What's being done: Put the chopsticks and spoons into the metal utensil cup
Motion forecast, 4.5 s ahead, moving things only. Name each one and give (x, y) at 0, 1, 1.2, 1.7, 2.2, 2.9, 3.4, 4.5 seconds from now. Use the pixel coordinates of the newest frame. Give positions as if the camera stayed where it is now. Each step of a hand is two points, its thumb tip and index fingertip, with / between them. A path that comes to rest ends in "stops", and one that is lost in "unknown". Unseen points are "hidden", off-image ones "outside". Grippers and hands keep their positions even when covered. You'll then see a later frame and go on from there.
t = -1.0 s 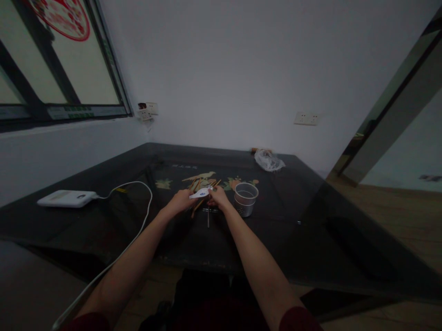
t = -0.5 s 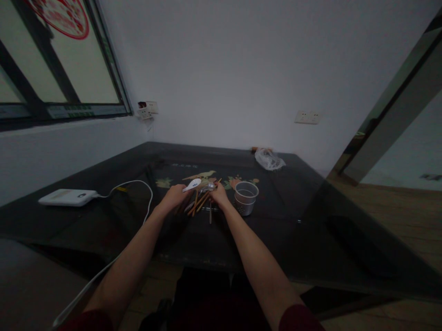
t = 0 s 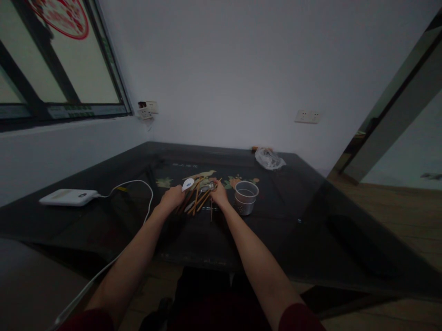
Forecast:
right hand: (210, 192)/(212, 182) (216, 192)/(213, 191) (213, 191)/(212, 190) (210, 194)/(208, 188) (208, 196)/(207, 188) (210, 193)/(208, 190) (212, 191)/(209, 188) (201, 200)/(202, 192)

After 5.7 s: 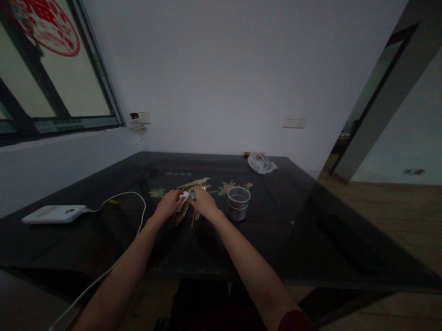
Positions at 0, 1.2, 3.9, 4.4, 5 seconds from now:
metal utensil cup: (238, 202) (231, 193) (164, 191) stops
left hand: (183, 197)/(183, 195) (236, 208)/(230, 191) (170, 198)/(161, 190) unknown
right hand: (190, 199)/(190, 193) (250, 201)/(248, 197) (246, 207)/(243, 206) stops

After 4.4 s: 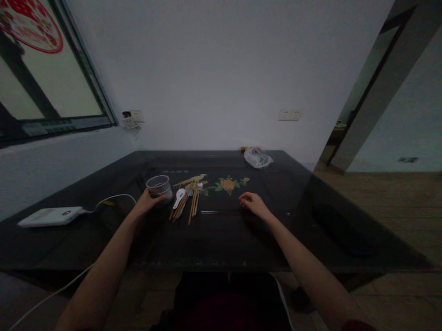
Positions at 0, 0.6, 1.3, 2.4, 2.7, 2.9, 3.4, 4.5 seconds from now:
right hand: (242, 201)/(239, 200) (242, 201)/(238, 201) (241, 200)/(238, 201) (237, 205)/(236, 208) stops

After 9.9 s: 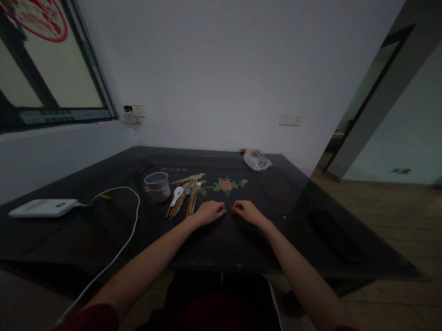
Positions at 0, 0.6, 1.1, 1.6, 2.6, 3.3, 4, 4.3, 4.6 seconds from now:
left hand: (225, 211)/(223, 213) (225, 212)/(223, 213) (225, 212)/(223, 213) (225, 212)/(223, 213) (225, 212)/(222, 213) (224, 210)/(223, 212) (206, 185)/(206, 188) (193, 185)/(191, 181) (194, 188)/(189, 181)

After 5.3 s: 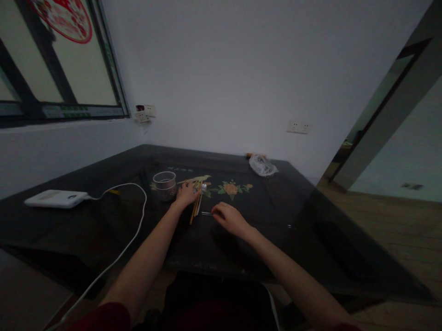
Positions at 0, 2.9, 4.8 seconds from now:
bunch of wooden chopsticks and spoons: (194, 202) (208, 203) (255, 209)
left hand: (200, 191)/(193, 182) (200, 201)/(199, 199) (239, 206)/(243, 205)
right hand: (215, 216)/(212, 215) (201, 214)/(201, 202) unknown

